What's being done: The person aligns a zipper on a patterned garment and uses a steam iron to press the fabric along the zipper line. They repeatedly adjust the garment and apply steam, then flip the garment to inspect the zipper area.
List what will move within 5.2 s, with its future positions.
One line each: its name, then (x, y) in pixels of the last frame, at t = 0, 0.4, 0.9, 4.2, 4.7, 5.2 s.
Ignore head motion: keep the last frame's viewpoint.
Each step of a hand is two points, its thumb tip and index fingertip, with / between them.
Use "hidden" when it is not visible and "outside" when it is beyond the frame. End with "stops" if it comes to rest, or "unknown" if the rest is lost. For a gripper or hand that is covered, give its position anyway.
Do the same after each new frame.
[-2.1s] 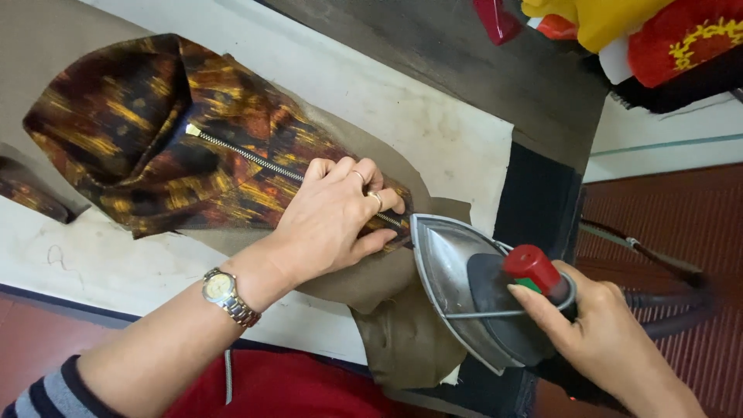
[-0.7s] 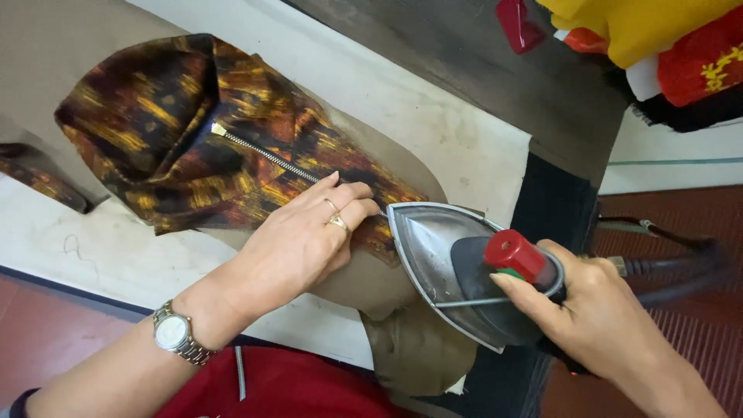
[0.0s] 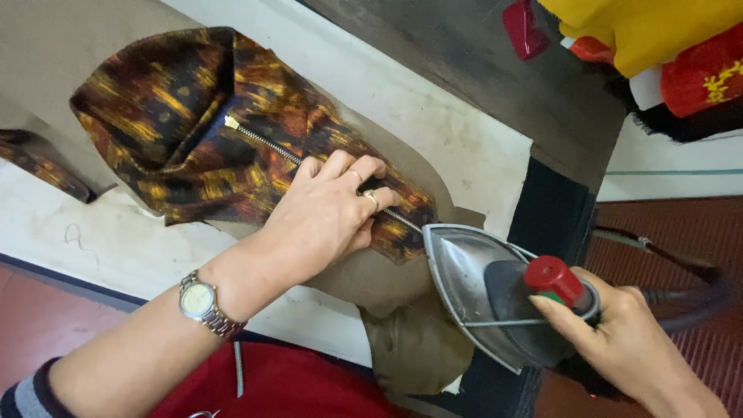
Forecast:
steam iron with red knob: (517, 302) (554, 310) (522, 180) hidden (456, 112) (456, 112)
right hand: (539, 305)/(549, 309) (588, 309)/(588, 317) (526, 140)/(546, 172) unknown

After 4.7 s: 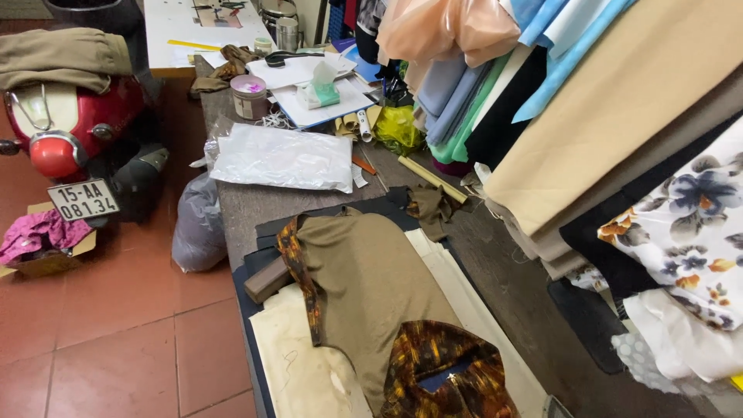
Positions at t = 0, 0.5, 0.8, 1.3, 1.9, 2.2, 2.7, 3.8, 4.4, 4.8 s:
olive and patterned garment with zipper: hidden (460, 400) (459, 398) (469, 408) (474, 406) (472, 406) (471, 405) (475, 410) (468, 406) (468, 407)

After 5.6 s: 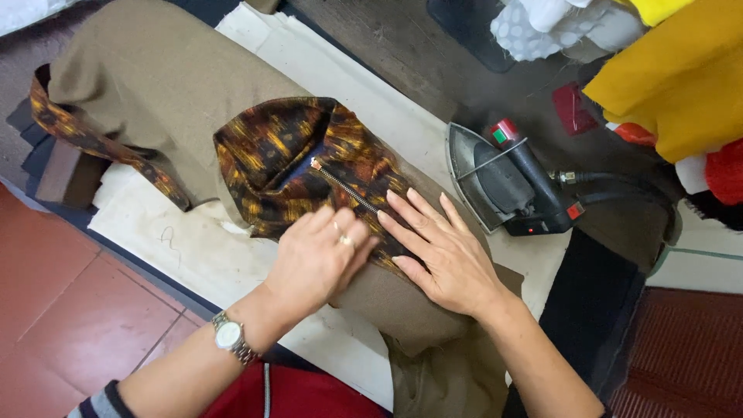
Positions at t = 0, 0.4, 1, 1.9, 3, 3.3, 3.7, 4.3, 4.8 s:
steam iron with red knob: (509, 182) (509, 182) (509, 182) (511, 178) (513, 332) (498, 318) (466, 286) (453, 272) (461, 283)
left hand: (374, 241)/(364, 232) (365, 230)/(368, 192) (422, 260)/(446, 225) (419, 275)/(465, 271) (404, 263)/(429, 217) (374, 260)/(379, 240) (355, 243)/(332, 247) (335, 162)/(301, 155) (340, 181)/(314, 142)
right hand: (394, 261)/(377, 215) (390, 265)/(387, 204) (404, 283)/(448, 196) (501, 152)/(503, 165) (538, 340)/(552, 352) (520, 326)/(538, 338) (482, 289)/(505, 303) (467, 271)/(495, 288) (476, 280)/(496, 291)

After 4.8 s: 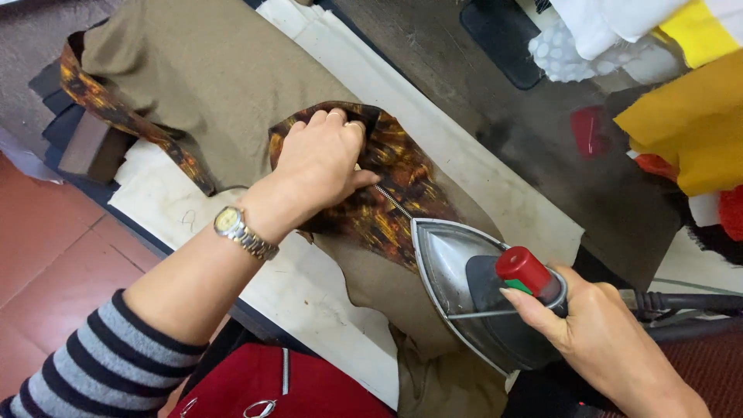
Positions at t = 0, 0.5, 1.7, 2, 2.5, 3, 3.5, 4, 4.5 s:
steam iron with red knob: (497, 295) (497, 294) (494, 293) (495, 294) (496, 296) (495, 297) (495, 298) (494, 297) (467, 266)
left hand: (376, 183)/(353, 142) (370, 192)/(367, 183) (382, 172)/(336, 164) (374, 185)/(348, 159) (377, 168)/(366, 149) (390, 178)/(381, 151) (370, 174)/(376, 171) (377, 204)/(398, 183) (363, 205)/(387, 168)
right hand: (512, 293)/(526, 305) (513, 291)/(525, 298) (513, 292)/(523, 293) (513, 291)/(521, 293) (511, 289)/(523, 302) (511, 292)/(522, 299) (512, 294)/(523, 302) (511, 294)/(527, 308) (479, 254)/(518, 286)

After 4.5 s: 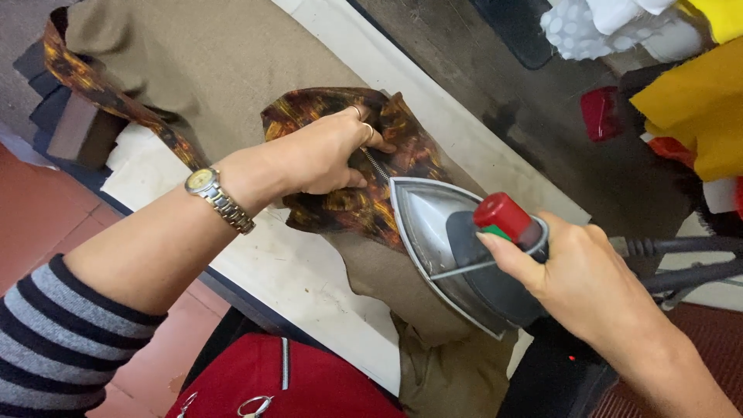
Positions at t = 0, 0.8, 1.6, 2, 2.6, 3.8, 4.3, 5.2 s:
steam iron with red knob: (476, 252) (475, 245) (451, 220) (456, 225) (472, 240) (598, 391) (560, 321) (443, 228)
olive and patterned garment with zipper: (369, 186) (367, 182) (349, 177) (357, 170) (363, 177) (370, 188) (371, 182) (363, 169)
dark wooden pressing block: (82, 129) (82, 129) (82, 129) (82, 129) (82, 129) (82, 129) (82, 129) (97, 115)
left hand: (366, 189)/(391, 150) (350, 189)/(391, 147) (305, 177)/(332, 154) (330, 201)/(343, 193) (312, 213)/(335, 201) (316, 205)/(344, 202) (338, 213)/(355, 201) (126, 123)/(76, 96)
right hand: (487, 239)/(527, 272) (485, 232)/(519, 254) (451, 199)/(492, 223) (460, 204)/(499, 231) (479, 222)/(513, 238) (624, 380)/outside (599, 323)/(622, 345) (451, 211)/(480, 219)

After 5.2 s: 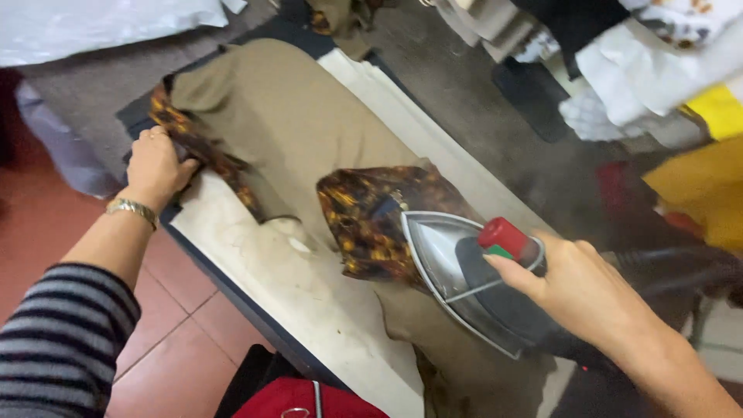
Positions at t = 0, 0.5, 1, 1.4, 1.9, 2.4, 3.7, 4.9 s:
steam iron with red knob: (482, 276) (554, 357) outside (640, 371) (585, 246) (578, 239) (584, 227) (536, 103)
olive and patterned garment with zipper: (389, 226) (389, 226) (389, 226) (389, 226) (389, 226) (389, 226) (407, 240) (400, 200)
dark wooden pressing block: (176, 157) (132, 210) (282, 247) (487, 298) (498, 294) (522, 250) (409, 114) (409, 114)
left hand: (199, 165)/(164, 141) (148, 223)/(135, 224) unknown
right hand: (493, 262)/(517, 270) (584, 349)/(590, 355) (651, 402)/outside (666, 346)/(691, 386) (586, 215)/(609, 249) (603, 216)/(614, 216) (531, 261)/(535, 259) (562, 69)/(590, 61)

